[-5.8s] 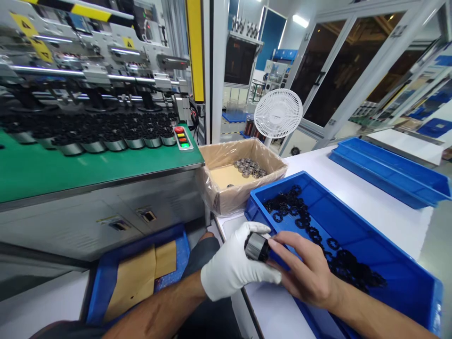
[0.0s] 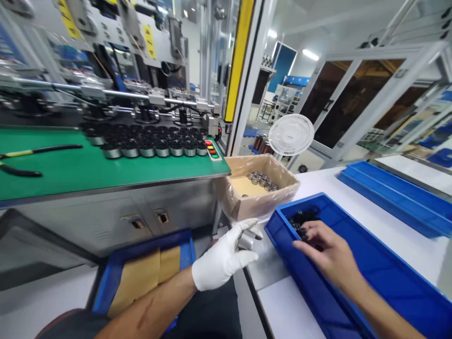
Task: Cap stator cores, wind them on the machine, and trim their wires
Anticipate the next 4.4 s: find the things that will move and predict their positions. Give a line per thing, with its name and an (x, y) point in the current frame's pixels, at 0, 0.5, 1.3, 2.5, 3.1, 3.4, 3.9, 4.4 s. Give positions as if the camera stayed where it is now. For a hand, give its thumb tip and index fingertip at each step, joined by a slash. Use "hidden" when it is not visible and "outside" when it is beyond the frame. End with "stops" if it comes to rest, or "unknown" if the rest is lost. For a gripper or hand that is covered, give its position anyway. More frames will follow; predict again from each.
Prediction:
steel stator core: (246, 241) (282, 256) (275, 256) (264, 244) (263, 248) (277, 263) (278, 250) (279, 254)
black plastic end cap: (304, 233) (292, 261) (283, 262) (259, 248) (256, 246) (271, 261) (271, 249) (272, 252)
black plastic end cap: hidden hidden hidden hidden hidden (302, 250) (289, 249) (290, 256)
left hand: (258, 255)/(257, 223) (305, 289)/(286, 233) (291, 275)/(279, 237) (283, 262)/(271, 237) (282, 265)/(273, 239) (298, 287)/(290, 267) (303, 265)/(287, 240) (302, 276)/(287, 244)
right hand: (296, 243)/(309, 246) (296, 272)/(295, 262) (293, 276)/(288, 254) (310, 225)/(312, 224) (312, 237)/(304, 234) (306, 245)/(296, 242) (299, 260)/(292, 260) (300, 264)/(295, 248)

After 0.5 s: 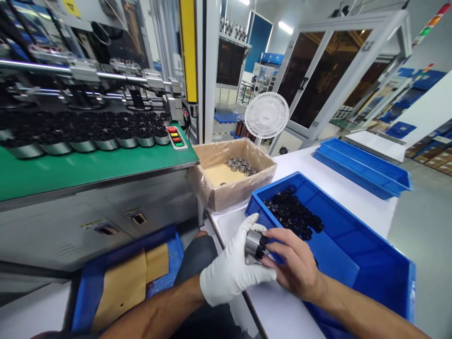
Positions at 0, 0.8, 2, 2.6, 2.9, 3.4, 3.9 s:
steel stator core: (254, 244) (247, 245) (236, 233) (235, 238) (252, 250) (251, 237) (251, 241)
black plastic end cap: (263, 248) (255, 249) (232, 239) (227, 238) (246, 249) (244, 238) (244, 241)
black plastic end cap: hidden hidden hidden hidden (275, 233) (262, 235) (262, 242)
left hand: (275, 273)/(259, 218) (263, 261)/(254, 224) (255, 249)/(246, 225) (252, 254)/(246, 227) (271, 271)/(265, 251) (274, 249)/(260, 226) (273, 260)/(260, 230)
right hand: (267, 257)/(265, 248) (265, 262)/(258, 242) (287, 205)/(289, 204) (287, 217)/(280, 215) (279, 228)/(270, 226) (271, 244)/(264, 245) (271, 248)/(265, 234)

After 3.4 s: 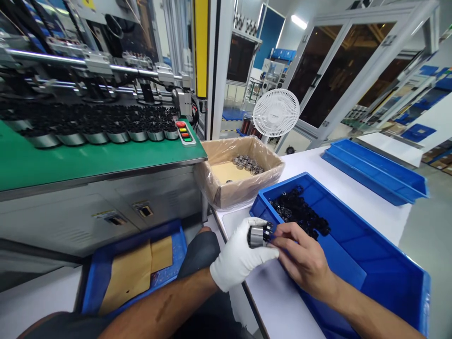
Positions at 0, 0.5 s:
left hand: (281, 250)/(267, 225) (280, 261)/(267, 230)
right hand: (278, 244)/(271, 245) (278, 249)/(273, 234)

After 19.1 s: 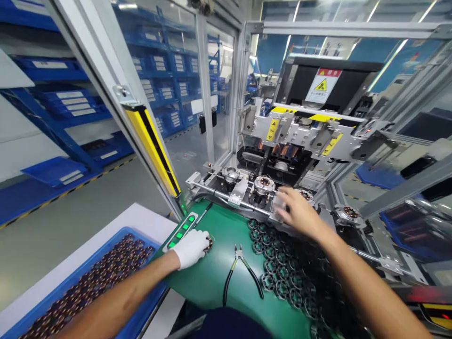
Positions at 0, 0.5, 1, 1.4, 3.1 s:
copper-wound stator: (207, 243) (209, 246) (209, 247) (210, 244) (215, 237)
copper-wound stator: (265, 183) (265, 181) (268, 182) (238, 224) (228, 236)
left hand: (205, 251)/(206, 250) (209, 257)/(203, 227) (207, 254)/(205, 228) (212, 250)/(206, 225) (301, 204)/(301, 196)
right hand: (278, 209)/(275, 195) (265, 190)/(266, 187) (267, 186)/(270, 187) (242, 230)/(241, 229) unknown

